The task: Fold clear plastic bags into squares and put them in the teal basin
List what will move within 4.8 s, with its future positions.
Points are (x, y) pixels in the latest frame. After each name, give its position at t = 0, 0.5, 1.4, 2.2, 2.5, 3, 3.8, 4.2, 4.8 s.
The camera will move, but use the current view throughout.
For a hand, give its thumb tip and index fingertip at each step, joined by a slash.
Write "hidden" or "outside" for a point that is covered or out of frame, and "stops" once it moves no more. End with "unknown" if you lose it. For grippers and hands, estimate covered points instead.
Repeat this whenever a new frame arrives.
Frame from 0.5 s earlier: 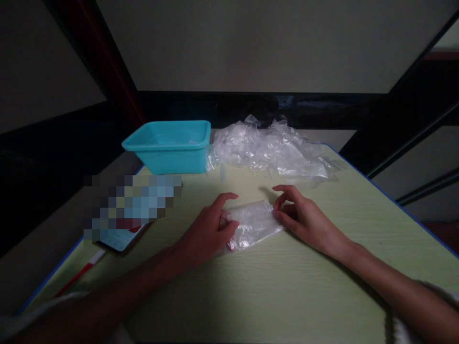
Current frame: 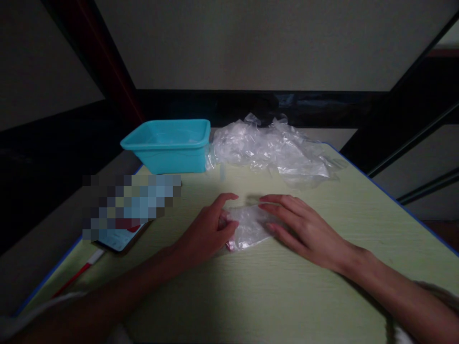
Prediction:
left hand: (236, 224)/(241, 201) (238, 225)/(241, 201) (238, 226)/(249, 222) (243, 235)/(249, 239) (243, 234)/(248, 241) (243, 235)/(250, 240) (245, 238)/(248, 244) stops
right hand: (270, 225)/(255, 211) (262, 241)/(251, 204) (262, 242)/(251, 207) unknown

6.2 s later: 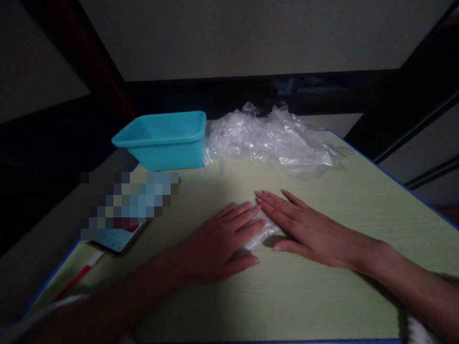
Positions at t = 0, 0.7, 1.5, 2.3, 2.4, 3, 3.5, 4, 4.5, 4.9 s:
left hand: (259, 263)/(265, 225) (261, 271)/(267, 225) (257, 266)/(265, 226) (257, 265)/(265, 227) (256, 264)/(266, 226) (254, 264)/(264, 228) (258, 276)/(265, 231) (256, 275)/(270, 234) (250, 245)/(257, 232) (252, 244)/(260, 227)

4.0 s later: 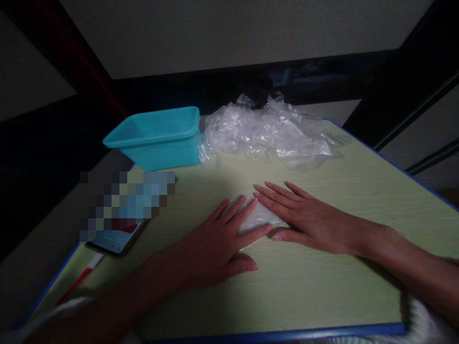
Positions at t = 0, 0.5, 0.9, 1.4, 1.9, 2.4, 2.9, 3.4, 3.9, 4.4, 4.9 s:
folded clear plastic bag: (258, 219) (259, 215) (260, 216) (262, 215) (256, 217) (260, 224) (249, 214) (246, 207) (248, 207) (251, 208) (256, 221)
left hand: (257, 268)/(269, 227) (250, 239)/(256, 226) (252, 238)/(260, 221) (253, 238)/(259, 223) (242, 213)/(246, 194) (250, 207)/(256, 195) (250, 208)/(247, 209) (242, 199)/(243, 199) (247, 202)/(244, 194) (240, 203)/(234, 205) (232, 204)/(247, 211)
right hand: (269, 238)/(253, 197) (276, 228)/(264, 218) (284, 214)/(267, 213) (282, 203)/(272, 201) (287, 207)/(270, 210) (288, 194)/(281, 193) (278, 191)/(274, 162) (260, 213)/(252, 208) (259, 209)/(255, 204) (264, 206)/(262, 208) (271, 199)/(265, 200)

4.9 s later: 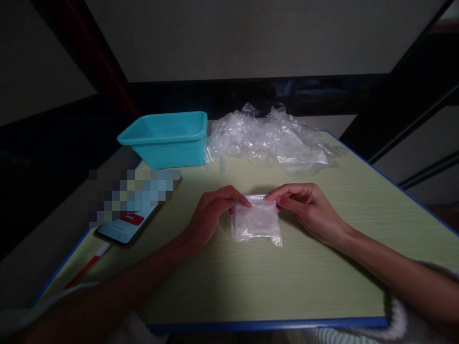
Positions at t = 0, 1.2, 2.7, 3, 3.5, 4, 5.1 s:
left hand: (236, 202)/(249, 209) (247, 212)/(248, 205) (245, 211)/(251, 202) (245, 210)/(250, 190) (234, 199)/(242, 181) (217, 181)/(221, 158) (193, 166)/(188, 138)
right hand: (271, 200)/(265, 201) (262, 214)/(256, 213) (265, 212)/(258, 213) (265, 209)/(258, 210) (266, 209)/(258, 215) (265, 210)/(256, 217) (267, 219)/(257, 227)

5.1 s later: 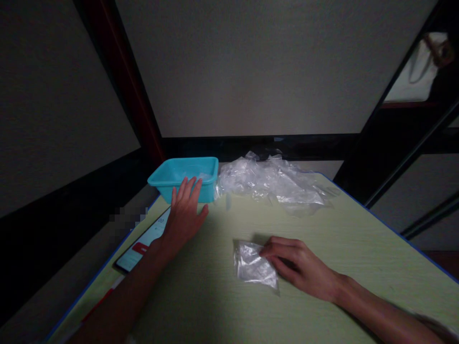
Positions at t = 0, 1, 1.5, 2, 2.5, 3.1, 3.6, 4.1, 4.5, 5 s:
folded clear plastic bag: (255, 265) (188, 258) (194, 167) (178, 162) (180, 180) (193, 177) (194, 176) (195, 175) (196, 175) (197, 180)
teal plastic basin: (186, 179) (185, 182) (180, 182) (177, 184) (179, 182) (181, 182) (183, 182) (183, 181) (186, 181) (189, 182)
left hand: (204, 204)/(202, 181) (200, 212)/(201, 193) (189, 212)/(197, 204) (187, 214)/(196, 210) (187, 212)/(196, 209) (188, 212)/(197, 206) (188, 211)/(198, 206) (189, 212)/(199, 205) (190, 212)/(200, 206) (191, 212)/(201, 201)
right hand: (267, 258)/(259, 267) (221, 260)/(202, 260) (222, 168)/(214, 172) (200, 163)/(191, 162) (180, 194)/(182, 187) (188, 198)/(191, 190) unknown

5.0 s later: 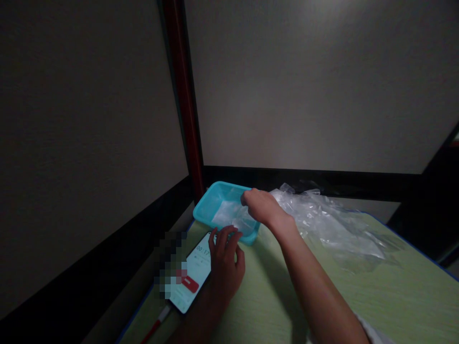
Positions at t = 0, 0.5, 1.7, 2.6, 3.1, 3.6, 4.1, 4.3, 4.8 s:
crumpled clear plastic bag: (351, 239) (351, 239) (351, 239) (351, 239) (351, 239) (351, 239) (351, 238) (357, 258) (351, 299)
left hand: (233, 245)/(244, 235) (242, 239)/(249, 222) (250, 241)/(255, 225) outside outside outside (308, 331)/outside (298, 314)/(298, 336) (293, 308)/(299, 324)
right hand: (241, 211)/(242, 202) (252, 197)/(244, 199) (245, 212)/(244, 204) (250, 217)/(243, 216) (276, 263)/(259, 256) (326, 282)/(322, 263) (331, 295)/(331, 271) (317, 319)/(314, 286) outside

